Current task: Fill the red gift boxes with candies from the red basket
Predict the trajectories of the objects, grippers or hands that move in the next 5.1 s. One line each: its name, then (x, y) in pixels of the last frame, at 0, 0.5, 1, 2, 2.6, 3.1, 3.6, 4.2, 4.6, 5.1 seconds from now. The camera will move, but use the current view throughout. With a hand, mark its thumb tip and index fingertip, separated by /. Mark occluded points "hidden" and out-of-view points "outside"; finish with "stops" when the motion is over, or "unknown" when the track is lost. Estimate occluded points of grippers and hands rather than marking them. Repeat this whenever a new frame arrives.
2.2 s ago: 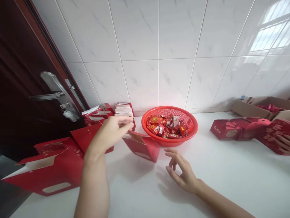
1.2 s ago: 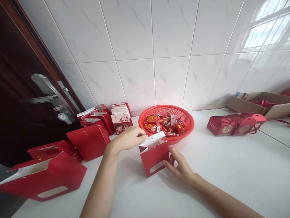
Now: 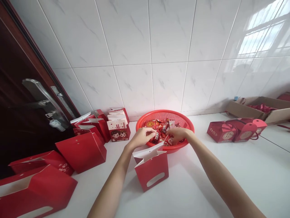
handful of pink and gold wrapped candies: hidden hidden hidden hidden hidden hidden (165, 139) (167, 124) stops
left hand: (156, 133)/(157, 135) (160, 132)/(160, 127) (161, 134)/(160, 130) (154, 126)/(154, 131) (154, 127)/(155, 131) (154, 127)/(156, 131) (155, 127)/(156, 131) (154, 126)/(156, 128) (154, 125)/(155, 129) (154, 125)/(156, 131)
right hand: (174, 144)/(171, 141) (167, 134)/(165, 130) (163, 129)/(161, 127) (170, 146)/(170, 138) (174, 148)/(168, 145) (173, 148)/(166, 147) (167, 145)/(164, 142) (165, 126)/(166, 126) (165, 125)/(165, 124) (164, 128)/(165, 126)

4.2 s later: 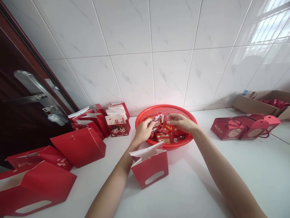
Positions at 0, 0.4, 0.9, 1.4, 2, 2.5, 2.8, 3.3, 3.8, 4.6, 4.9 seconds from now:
handful of red and white wrapped candies: (154, 121) (154, 122) (155, 122) (155, 123) (153, 124) (150, 122) (150, 122) (148, 122) (148, 123) (145, 120) (145, 120)
handful of pink and gold wrapped candies: (168, 120) (168, 119) (168, 121) (167, 121) (164, 121) hidden hidden hidden hidden hidden (156, 119)
left hand: (154, 122)/(156, 124) (154, 121)/(155, 125) (154, 121)/(156, 127) (155, 121)/(157, 124) (160, 122)/(158, 125) (156, 118)/(156, 126) (160, 121)/(159, 124) (156, 119)/(154, 123) (157, 119)/(154, 124) (153, 116)/(152, 120) (154, 118)/(154, 119)
right hand: (165, 122)/(166, 122) (166, 121)/(166, 120) (164, 124)/(166, 122) (163, 124)/(165, 124) (157, 127)/(163, 126) (161, 117)/(161, 119) (160, 118)/(163, 122) (175, 144)/(173, 143) (176, 142)/(171, 145) (167, 114)/(167, 113) (157, 117)/(159, 122)

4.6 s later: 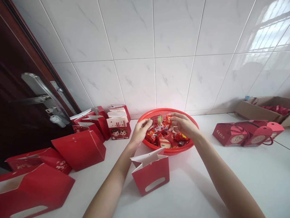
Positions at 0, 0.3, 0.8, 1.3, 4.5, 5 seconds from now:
handful of red and white wrapped candies: (147, 124) (146, 124) (140, 128) (144, 181) (135, 164) (139, 164)
handful of pink and gold wrapped candies: hidden (158, 123) (159, 122) (160, 140) (154, 162) (154, 161)
left hand: (155, 120)/(153, 124) (156, 122)/(155, 123) (151, 126)/(151, 121) (143, 178)/(145, 180) (137, 169)/(142, 171) (141, 172)/(145, 159)
right hand: (168, 118)/(169, 117) (158, 121)/(161, 126) (162, 120)/(162, 125) (162, 139)/(163, 141) (144, 170)/(144, 172) (143, 168)/(139, 168)

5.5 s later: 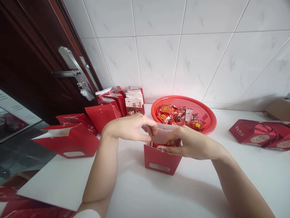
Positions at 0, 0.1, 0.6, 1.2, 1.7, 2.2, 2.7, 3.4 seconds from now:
red gift box with window: (161, 156) (161, 156) (160, 156) (161, 156) (161, 147) (160, 148) (161, 149) (276, 93)
handful of red and white wrapped candies: (161, 147) (160, 149) (158, 167) (158, 167) (159, 159) (158, 160) (160, 160) (244, 102)
left hand: (149, 141)/(155, 139) (149, 141)/(155, 140) (149, 143)/(156, 141) (153, 150)/(164, 132) (151, 130)/(153, 129) (149, 131)/(150, 130) (152, 132)/(150, 133) (145, 111)/(151, 102)
right hand: (164, 149)/(164, 154) (166, 150)/(164, 156) (169, 147)/(173, 160) (176, 156)/(170, 123) (176, 132)/(179, 138) (168, 130)/(179, 137) (167, 134)/(175, 139) outside

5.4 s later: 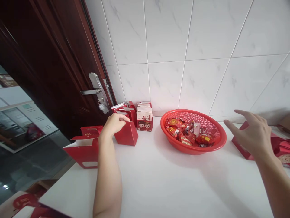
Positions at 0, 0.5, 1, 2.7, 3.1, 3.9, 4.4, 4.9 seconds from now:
red gift box with window: (126, 131) (172, 156) (181, 164) (181, 170) stops
red wrapped candy: hidden hidden hidden hidden hidden (195, 127) (196, 127) (206, 119)
left hand: (124, 121)/(129, 122) (165, 144)/(162, 155) (166, 137)/(172, 146) (184, 134)/(184, 136) (184, 146)/(187, 137) (186, 147)/(195, 137) (195, 148)/(193, 142) (194, 138)/(191, 138)
right hand: (228, 120)/(233, 112) (190, 134)/(185, 128) (191, 148)/(192, 152) (195, 148)/(193, 142) (194, 145)/(195, 141) (196, 128)/(194, 127) (200, 131)/(194, 128) (207, 121)/(201, 118)

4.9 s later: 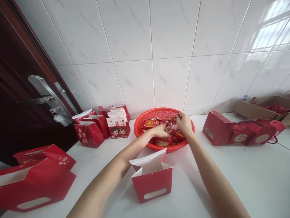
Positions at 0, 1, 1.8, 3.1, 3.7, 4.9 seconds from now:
red wrapped candy: (178, 117) (177, 117) (166, 122) (165, 123) (162, 123) (165, 120)
left hand: (169, 138)/(167, 139) (166, 130)/(164, 130) (160, 123)/(156, 128) (156, 124)/(157, 120) (158, 123)/(159, 120) (152, 118)/(152, 122)
right hand: (179, 118)/(174, 117) (177, 118)/(173, 116) (169, 124)/(165, 125) (162, 124)/(163, 126) (158, 123)/(154, 121) (166, 122)/(164, 119)

